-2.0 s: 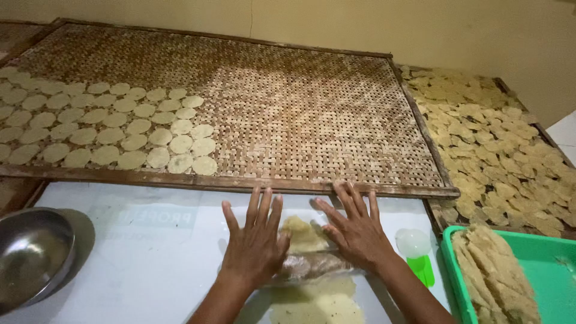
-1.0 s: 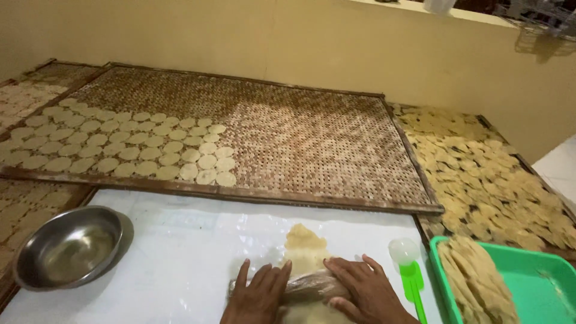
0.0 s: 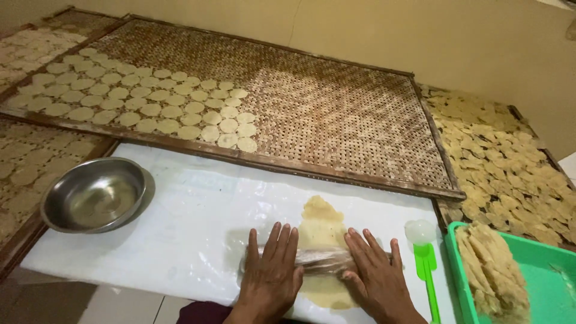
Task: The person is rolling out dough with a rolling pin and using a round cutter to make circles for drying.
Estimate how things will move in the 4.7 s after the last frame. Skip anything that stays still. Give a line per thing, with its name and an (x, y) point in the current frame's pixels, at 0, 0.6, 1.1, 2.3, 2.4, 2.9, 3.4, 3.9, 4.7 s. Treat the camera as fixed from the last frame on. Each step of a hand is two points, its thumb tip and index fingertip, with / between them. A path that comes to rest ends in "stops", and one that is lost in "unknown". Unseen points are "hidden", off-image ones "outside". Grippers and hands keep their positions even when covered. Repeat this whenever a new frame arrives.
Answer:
plastic-wrapped wooden rolling pin: (320, 261) (318, 272) (318, 229) (323, 302) (322, 289) (322, 271) (321, 291) (190, 228) (209, 229)
translucent round cutter: (420, 231) (420, 231) (420, 231) (420, 231) (420, 231) (420, 231) (420, 231) (420, 231) (405, 241)
left hand: (301, 271)/(292, 233) (303, 300)/(293, 257) (304, 207)/(295, 176) (313, 315)/(297, 267) (313, 288)/(297, 248) (312, 255)/(301, 219) (291, 289)/(304, 265) (184, 258)/(164, 221) (207, 254)/(191, 220)
right hand: (341, 274)/(348, 236) (346, 301)/(349, 259) (339, 212)/(341, 187) (353, 318)/(368, 276) (352, 288)/(364, 252) (348, 255)/(350, 223) (357, 301)/(356, 263) (424, 248)/(427, 221) (409, 257)/(401, 228)

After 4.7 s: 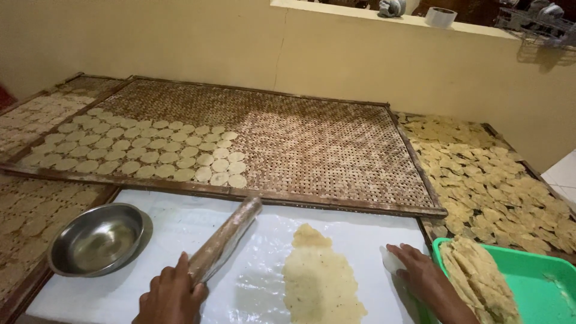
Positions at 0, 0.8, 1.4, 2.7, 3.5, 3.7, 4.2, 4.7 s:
plastic-wrapped wooden rolling pin: (203, 263) (169, 261) (176, 253) stops
translucent round cutter: (394, 259) (375, 259) (303, 252) (301, 255) (340, 245) (332, 250) (325, 252) (322, 251)
left hand: (202, 288)/(186, 256) (202, 250)/(198, 212) (236, 226)/(226, 198) (247, 233)/(239, 206) (250, 232)/(243, 205) (251, 230)/(245, 204) stops
right hand: (400, 275)/(389, 247) (382, 275)/(367, 249) (316, 272)/(299, 248) (306, 269)/(292, 244) (346, 254)/(335, 230) (339, 264)/(327, 239) (336, 267)/(322, 241) (328, 262)/(316, 239)

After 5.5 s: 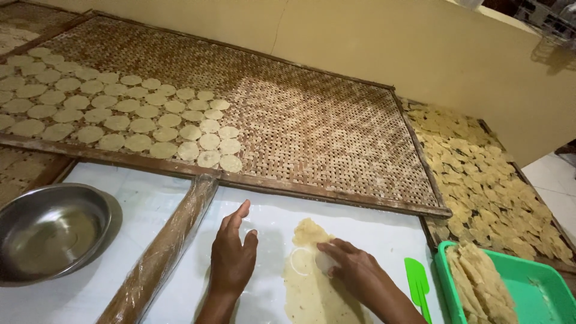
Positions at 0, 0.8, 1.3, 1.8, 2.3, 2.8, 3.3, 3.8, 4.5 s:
translucent round cutter: (328, 261) (375, 259) (307, 288) (302, 288) (301, 291) (301, 292) (346, 269) (308, 288) (302, 289)
left hand: (251, 236)/(247, 204) (257, 236)/(254, 206) (261, 236)/(257, 207) (262, 238)/(259, 208) stops
right hand: (332, 274)/(320, 246) (379, 274)/(373, 243) (318, 307)/(300, 275) (310, 302)/(293, 270) (312, 307)/(293, 277) (310, 308)/(292, 275) (349, 285)/(340, 252) (320, 306)/(300, 273) (310, 304)/(295, 275)

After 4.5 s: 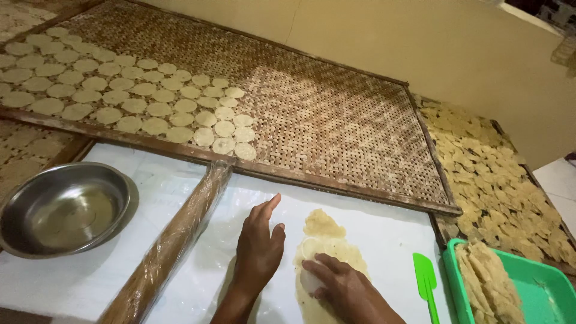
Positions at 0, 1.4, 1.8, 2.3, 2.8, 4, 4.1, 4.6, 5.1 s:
translucent round cutter: (313, 280) (338, 279) (337, 277) (338, 279) (403, 262) (357, 265) (355, 265) (356, 265) (366, 265)
right hand: (321, 295)/(307, 266) (347, 295)/(331, 265) (345, 294)/(330, 264) (343, 297)/(329, 264) (410, 279)/(409, 248) (365, 282)/(352, 252) (364, 282)/(351, 251) (364, 280)/(350, 252) (367, 280)/(360, 249)

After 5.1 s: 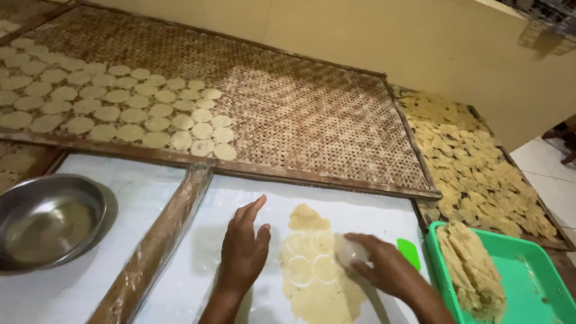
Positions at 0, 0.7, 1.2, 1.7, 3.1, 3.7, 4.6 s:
translucent round cutter: (352, 254) (315, 301) (312, 296) (312, 297) (370, 272) (340, 297) (337, 296)
right hand: (354, 268)/(346, 239) (324, 319)/(309, 285) (316, 315)/(306, 280) (320, 316)/(304, 281) (370, 291)/(361, 256) (346, 316)/(330, 284) (338, 308)/(328, 282)

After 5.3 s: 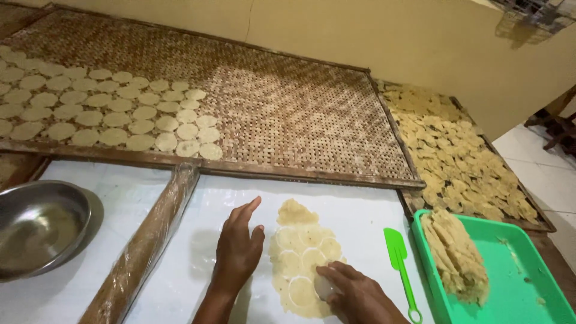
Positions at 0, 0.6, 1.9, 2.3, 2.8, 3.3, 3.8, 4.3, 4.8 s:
translucent round cutter: (327, 284) (388, 256) hidden (378, 261) stops
small dough scrap: hidden (297, 211) (295, 211) (326, 196) hidden hidden hidden hidden (351, 218)
left hand: (258, 232)/(258, 201) (257, 230)/(257, 198) (251, 233)/(258, 204) (252, 235)/(259, 206) (251, 235)/(259, 205) (253, 236)/(259, 206) (252, 236)/(259, 207) (252, 237)/(259, 208) (243, 234)/(256, 207)
right hand: (331, 301)/(320, 273) (384, 268)/(376, 240) (300, 212)/(295, 206) (330, 193)/(324, 183) (341, 224)/(317, 209) (340, 242)/(324, 233) (340, 237)/(325, 223) (334, 240)/(334, 238) (366, 220)/(360, 220)

